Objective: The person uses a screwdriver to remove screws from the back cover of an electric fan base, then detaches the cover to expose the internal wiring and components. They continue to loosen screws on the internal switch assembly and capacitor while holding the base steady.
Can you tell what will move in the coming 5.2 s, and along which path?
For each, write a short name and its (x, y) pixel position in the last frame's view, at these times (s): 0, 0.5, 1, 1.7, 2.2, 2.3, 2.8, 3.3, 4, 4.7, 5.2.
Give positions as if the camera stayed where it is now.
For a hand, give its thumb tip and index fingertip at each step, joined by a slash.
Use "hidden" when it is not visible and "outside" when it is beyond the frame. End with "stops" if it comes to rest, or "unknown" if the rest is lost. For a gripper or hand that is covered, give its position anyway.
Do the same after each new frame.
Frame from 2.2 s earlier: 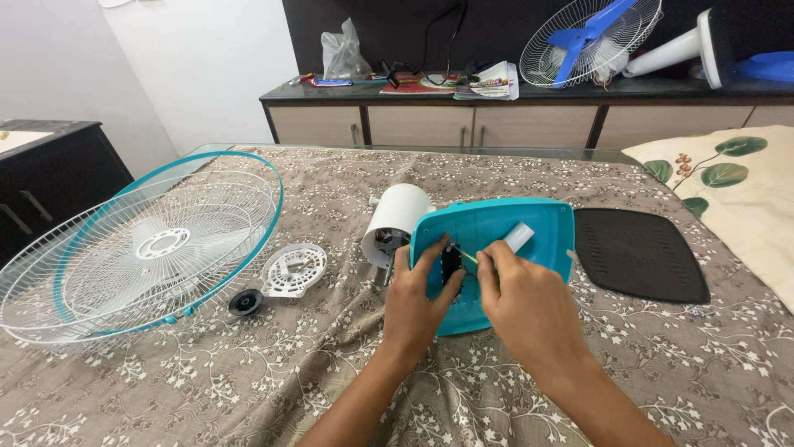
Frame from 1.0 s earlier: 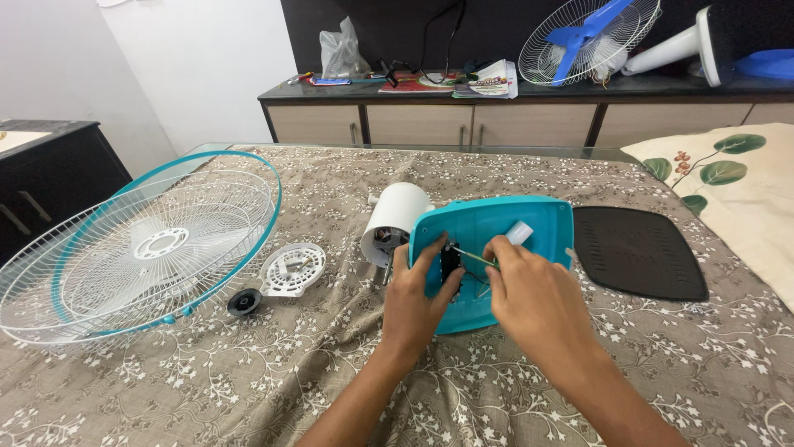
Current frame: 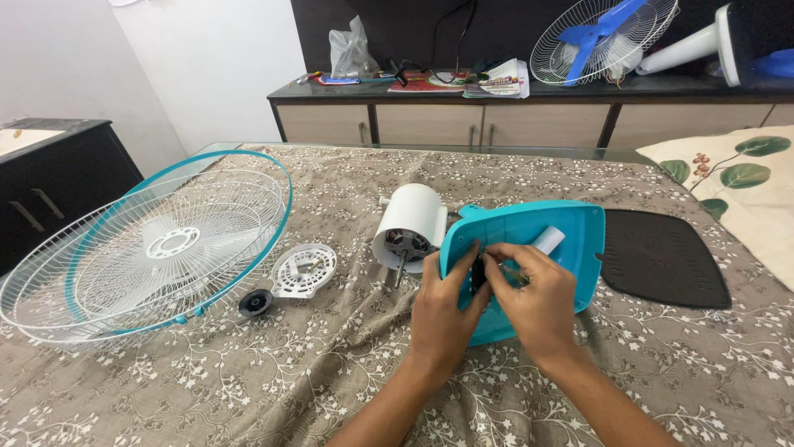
green-handled screwdriver: (516, 273) (561, 283) (711, 344) (605, 327) (500, 343) (495, 346) (498, 344) (501, 345) (501, 345) (502, 338) (494, 326)
left hand: (490, 286)/(474, 244) (487, 281)/(469, 242) (481, 279)/(465, 241) (483, 285)/(449, 229) (482, 285)/(456, 260) (483, 285)/(456, 258) (480, 285)/(455, 259) (483, 285)/(455, 260) stops
right hand: (486, 261)/(489, 248) (537, 289)/(538, 278) (695, 363)/(707, 353) (597, 334)/(594, 307) (495, 348)/(494, 330) (494, 349)/(493, 329) (496, 348)/(494, 333) (491, 345)/(491, 332) (489, 349)/(492, 331) (499, 338)/(489, 326) (497, 348)/(489, 315)

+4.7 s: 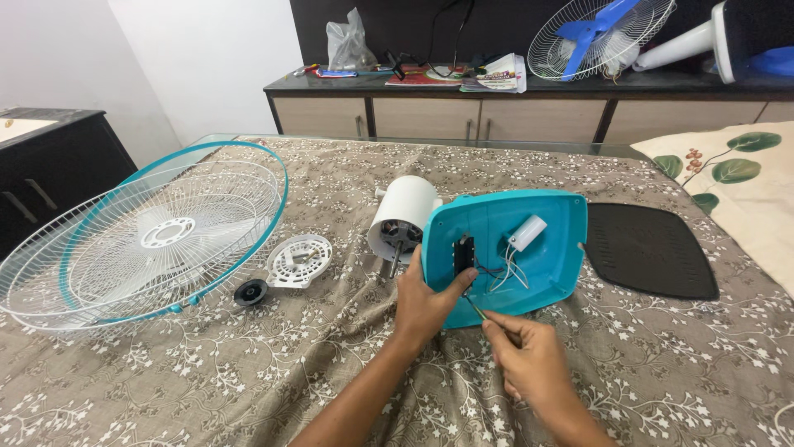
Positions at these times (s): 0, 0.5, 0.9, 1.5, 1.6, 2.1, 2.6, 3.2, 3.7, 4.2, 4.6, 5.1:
green-handled screwdriver: (490, 325) (482, 313) (494, 326) (481, 308) (481, 309) (494, 319) (488, 320) (486, 321) (490, 327) (488, 320) (489, 341) (498, 326)
right hand: (487, 325)/(478, 314) (485, 334)/(478, 302) (487, 325)/(482, 313) (498, 342)/(479, 298) (500, 347)/(478, 298) (494, 323)/(489, 309) (488, 336)/(475, 312) (486, 339)/(480, 316) (487, 329)/(487, 309) (488, 336)/(485, 311) (480, 334)/(488, 296) (488, 330)/(497, 317)

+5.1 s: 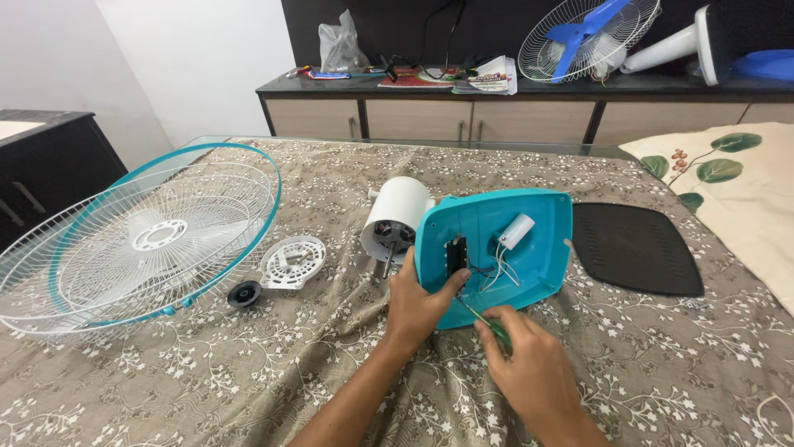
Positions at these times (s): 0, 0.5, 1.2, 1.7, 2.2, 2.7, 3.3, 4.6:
right hand: (480, 329)/(489, 317) (485, 325)/(488, 310) (482, 330)/(484, 313) (479, 334)/(472, 316) (476, 335)/(476, 316) (480, 328)/(485, 315) (481, 342)/(470, 320) (478, 331)/(482, 317)

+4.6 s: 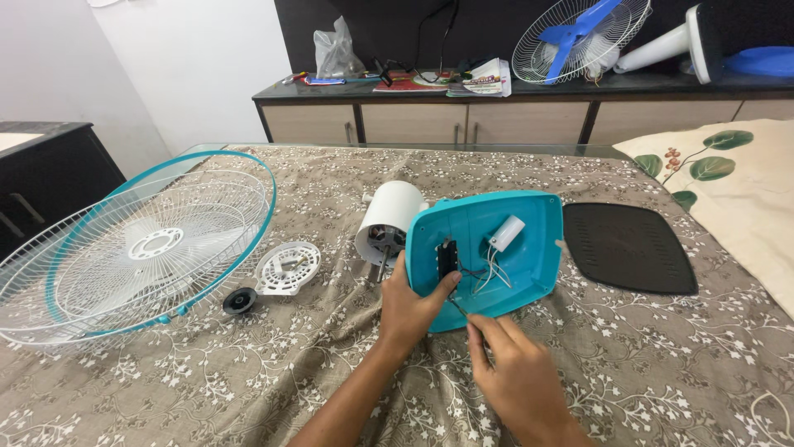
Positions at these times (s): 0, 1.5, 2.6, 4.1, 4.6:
green-handled screwdriver: (473, 323) (494, 316) (705, 312) (601, 345) (601, 345)
black push-button switch assembly: (447, 261) (465, 266) (457, 265) stops
left hand: (460, 275)/(434, 257) (467, 283)/(445, 250) (458, 278)/(443, 255) (442, 265)/(438, 255) (437, 262)/(436, 256)
right hand: (471, 333)/(475, 318) (472, 315)/(479, 299) (676, 340)/(688, 337) (458, 294)/(480, 256) (447, 276)/(469, 261)

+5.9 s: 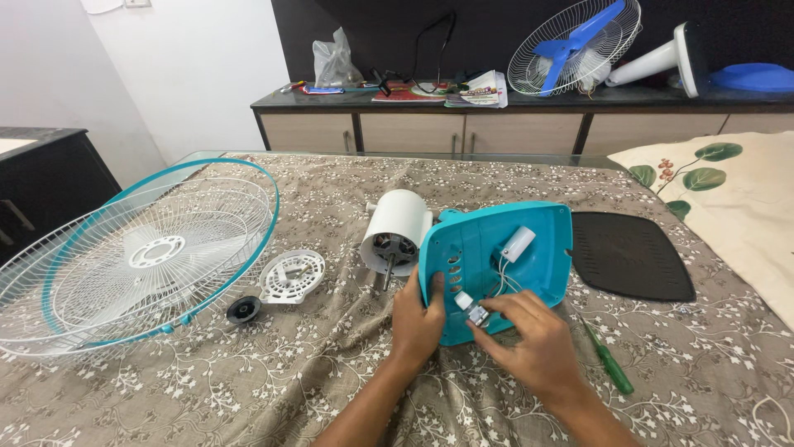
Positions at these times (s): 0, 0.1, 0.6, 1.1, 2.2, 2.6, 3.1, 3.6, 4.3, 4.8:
green-handled screwdriver: (605, 355) (605, 355) (605, 355) (605, 355) (591, 270) (554, 256) (531, 287) (539, 285) (541, 276) (537, 273)
black push-button switch assembly: (475, 312) (485, 302) (480, 330) stops
right hand: (474, 331)/(484, 305) (479, 320)/(493, 297) (489, 349)/(478, 315) (525, 297)/(537, 301) (581, 272)/(588, 255) (549, 252)/(552, 229) (518, 286)/(525, 273) (527, 283)/(532, 270) (531, 279)/(533, 271) (525, 279)/(525, 268)

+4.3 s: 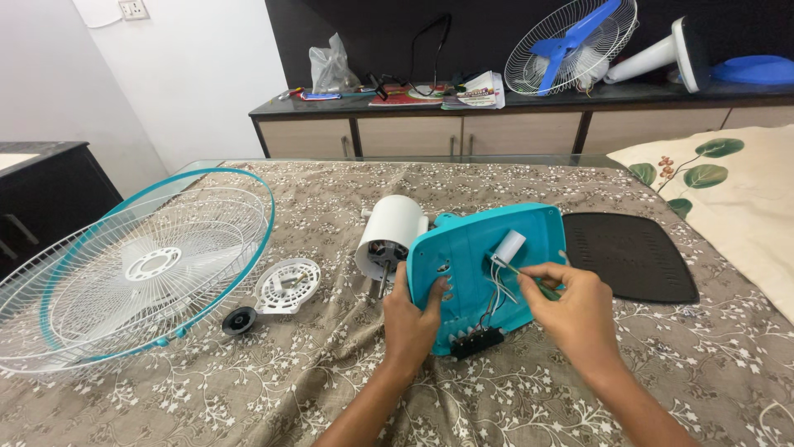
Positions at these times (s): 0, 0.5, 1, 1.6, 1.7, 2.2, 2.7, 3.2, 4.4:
green-handled screwdriver: (533, 281) (528, 278) (533, 275) (516, 270) (516, 270) (529, 275) (519, 274) (533, 280) (536, 277)
white cylindrical capacitor: (509, 247) (506, 242) (497, 237) (482, 272) (487, 273) stops
right hand: (524, 283)/(526, 274) (517, 283)/(518, 272) (519, 275)/(526, 269) (523, 286)/(511, 263) (525, 288)/(510, 264) (533, 273)/(530, 269) (522, 285)/(508, 275) (525, 277)/(533, 276) (526, 285)/(527, 273)

